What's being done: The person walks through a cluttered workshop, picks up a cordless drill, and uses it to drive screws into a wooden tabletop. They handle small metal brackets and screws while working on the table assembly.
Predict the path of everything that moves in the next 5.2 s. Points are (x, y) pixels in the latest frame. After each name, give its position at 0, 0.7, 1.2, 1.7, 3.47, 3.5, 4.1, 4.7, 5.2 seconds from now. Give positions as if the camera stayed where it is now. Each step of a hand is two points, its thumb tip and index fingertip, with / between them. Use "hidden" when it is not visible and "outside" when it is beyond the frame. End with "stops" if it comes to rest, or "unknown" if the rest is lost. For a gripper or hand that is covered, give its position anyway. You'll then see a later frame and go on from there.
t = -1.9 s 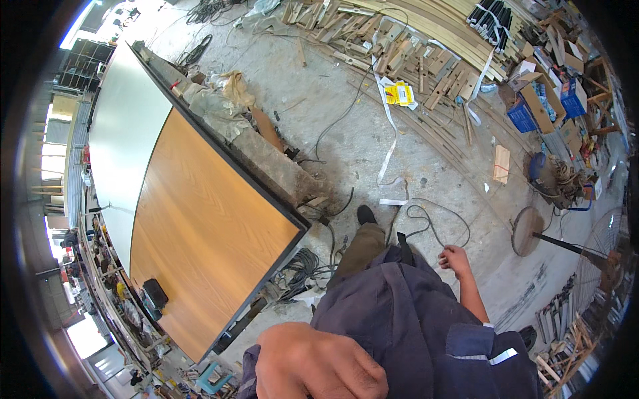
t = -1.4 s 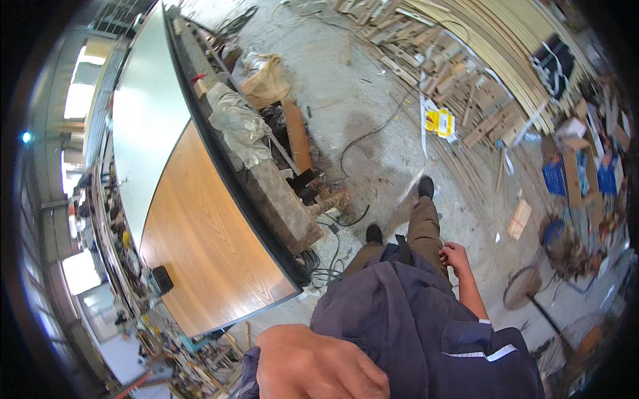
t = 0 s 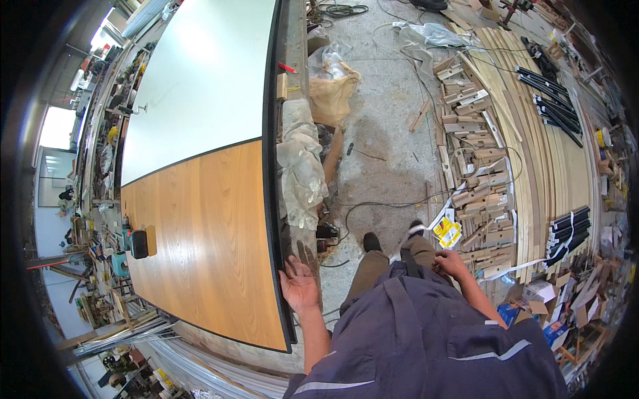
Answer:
left hand: (279, 273)/(284, 261) (287, 207)/(293, 212) (239, 160)/(222, 163) (243, 156)/(225, 157) (253, 147)/(240, 144) (254, 146)/(241, 143) (251, 170)/(243, 159) (278, 292)/(260, 284) (288, 273)/(268, 261)
right hand: (436, 260)/(433, 258) (442, 229)/(437, 229) (445, 231)/(441, 233) (434, 229)/(431, 230) (418, 262)/(419, 257) (418, 266)/(420, 260) (413, 310)/(413, 305) (413, 345)/(411, 343) (429, 341)/(428, 340)

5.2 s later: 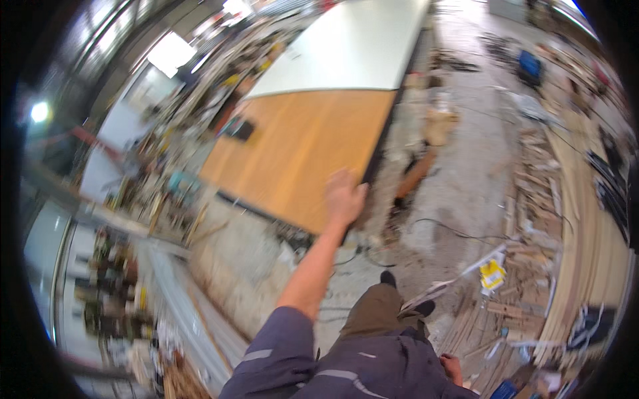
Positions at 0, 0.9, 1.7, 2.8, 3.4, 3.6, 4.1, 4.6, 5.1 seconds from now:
left hand: (363, 186)/(352, 171) (346, 262)/(334, 240) (321, 391)/(324, 395) (263, 334)/(266, 335) (211, 279)/(216, 283) (207, 269)/(211, 272) (199, 241)/(201, 248) (190, 204)/(192, 207) (189, 195)/(190, 199)
right hand: (440, 358)/(438, 358) (424, 374)/(429, 371) (347, 326)/(353, 322) (282, 271)/(290, 269) (244, 251)/(249, 252) (243, 239)/(250, 239) (224, 212)/(227, 214) (210, 189)/(214, 191) (212, 177)/(217, 179)

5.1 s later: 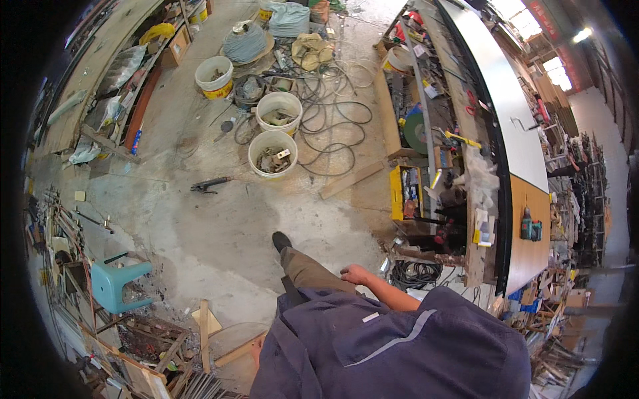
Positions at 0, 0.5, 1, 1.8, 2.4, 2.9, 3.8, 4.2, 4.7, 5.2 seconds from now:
left hand: (259, 335)/(260, 338) (164, 234)/(169, 232) unknown
right hand: (340, 280)/(340, 276) (298, 242)/(299, 238) (287, 262)/(292, 257) (296, 189)/(296, 192) (298, 194)/(299, 199) (285, 189)/(286, 193) (267, 202)/(273, 204) (298, 205)/(299, 207) (361, 199)/(357, 201) (368, 163)/(365, 166)

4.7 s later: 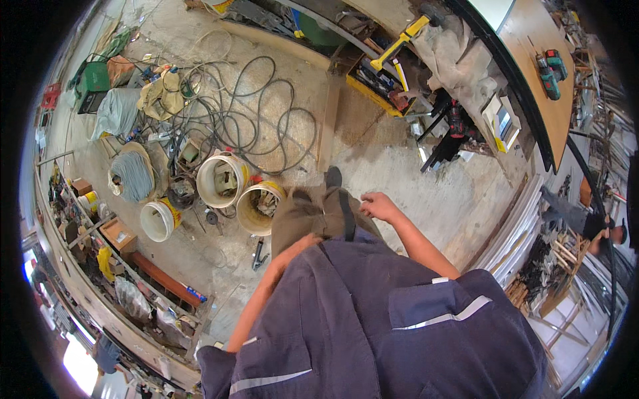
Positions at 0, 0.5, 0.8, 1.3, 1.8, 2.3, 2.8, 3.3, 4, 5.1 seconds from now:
left hand: (319, 256)/(324, 246) (290, 170)/(298, 168) (206, 110)/(216, 113) (158, 63)/(165, 65) (128, 24)/(135, 23) (115, 14)/(121, 14) (99, 14)/(104, 14) unknown
right hand: (361, 206)/(359, 201) (330, 168)/(331, 167) (252, 120)/(255, 120) (187, 63)/(191, 65) (146, 10)/(151, 13) (139, 1)/(147, 1) outside unknown

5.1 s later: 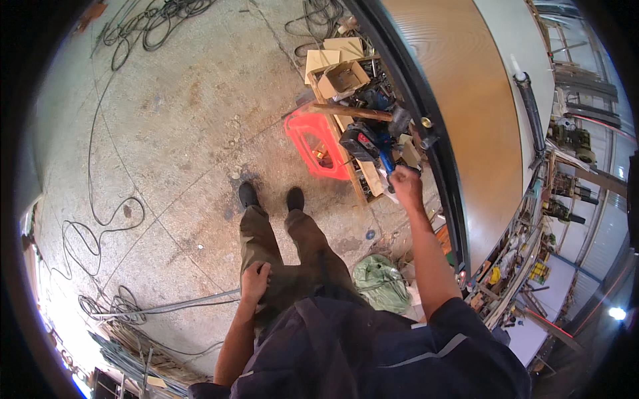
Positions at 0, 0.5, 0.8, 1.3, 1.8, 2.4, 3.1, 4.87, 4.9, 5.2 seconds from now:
blue cordless drill: (386, 160) (391, 148) (389, 149) (387, 162) (388, 158) (392, 158) (429, 179) (502, 156) stops
rubber mallet with wooden handle: (371, 115) (371, 115) (371, 115) (371, 115) (380, 114) (375, 105) hidden (370, 83) stops
left hand: (268, 265)/(269, 268) (251, 277)/(253, 282) (258, 270)/(259, 275) (275, 258)/(275, 261) (344, 114)/(345, 100) (339, 113)/(332, 103) (361, 85)/(361, 80) (348, 143)/(338, 148) (353, 139)/(342, 146) (364, 140)/(350, 141)
right hand: (390, 175)/(393, 176) (383, 164)/(394, 159) (382, 167)/(392, 154) (385, 174)/(395, 155) (390, 175)/(395, 154) (393, 174)/(401, 152) (420, 191)/(422, 186) (446, 276)/(431, 256) (430, 290)/(415, 272) (373, 208)/(371, 204)

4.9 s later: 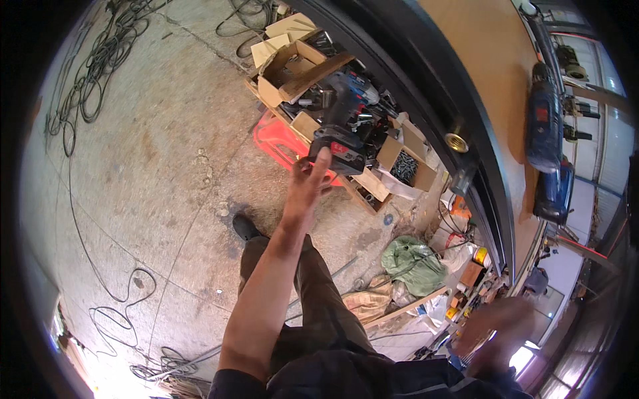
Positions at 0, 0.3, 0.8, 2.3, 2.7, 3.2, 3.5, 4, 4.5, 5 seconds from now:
small metal bracket: hidden hidden hidden (396, 155) (349, 188) hidden hidden hidden hidden hidden
left hand: (323, 154)/(315, 160) (338, 146)/(323, 148) (336, 156)/(321, 154) (334, 159)/(306, 146) (342, 200)/(333, 182) (60, 83)/(66, 64) unknown
right hand: (467, 354)/(447, 335) (378, 224)/(374, 217) (421, 158)/(419, 154) (397, 166)/(395, 157) (358, 206)/(354, 199) (399, 167)/(395, 164) (422, 127)/(422, 121) (434, 121)/(432, 122) (407, 126)/(404, 125) (421, 127)/(421, 122)

